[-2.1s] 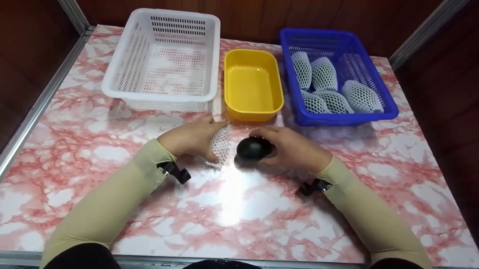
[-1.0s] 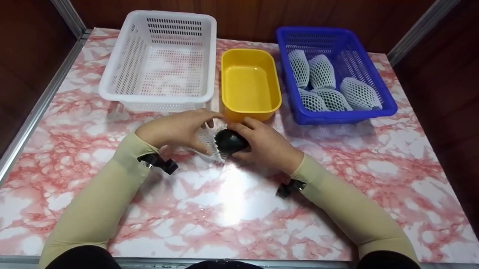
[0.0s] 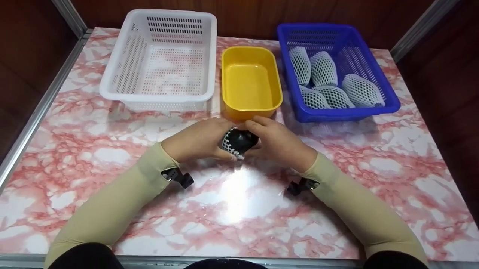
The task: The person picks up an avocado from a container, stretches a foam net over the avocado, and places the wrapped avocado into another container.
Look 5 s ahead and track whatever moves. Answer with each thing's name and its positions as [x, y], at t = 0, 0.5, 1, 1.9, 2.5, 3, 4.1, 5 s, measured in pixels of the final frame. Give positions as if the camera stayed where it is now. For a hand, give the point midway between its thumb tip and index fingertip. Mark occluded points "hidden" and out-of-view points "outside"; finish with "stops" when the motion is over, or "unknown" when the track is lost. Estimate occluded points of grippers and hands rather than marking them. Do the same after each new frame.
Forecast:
dark green avocado: [240, 140] [239, 140] [242, 141] [240, 142] [240, 142] [244, 143] [250, 145] [252, 147]
white foam net sleeve: [228, 143] [229, 143] [232, 143] [234, 144] [236, 143] [243, 143] [251, 144] [254, 147]
right hand: [245, 139] [245, 137] [252, 139] [251, 140] [255, 137] [258, 138] [261, 139] [274, 126]

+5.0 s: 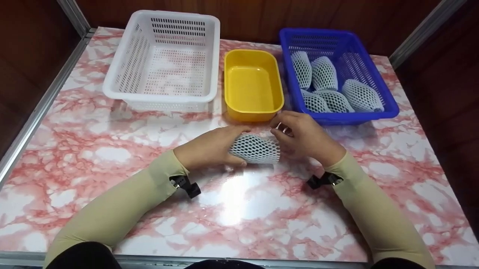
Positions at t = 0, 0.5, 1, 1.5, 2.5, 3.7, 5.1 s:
dark green avocado: [253, 149] [252, 149] [252, 149] [252, 149] [247, 149] [270, 118] hidden
white foam net sleeve: [254, 149] [253, 149] [252, 149] [252, 149] [245, 149] [269, 115] hidden
left hand: [254, 145] [248, 145] [225, 149] stops
right hand: [275, 128] [275, 128] [275, 128] [274, 127] [253, 149] [275, 110] unknown

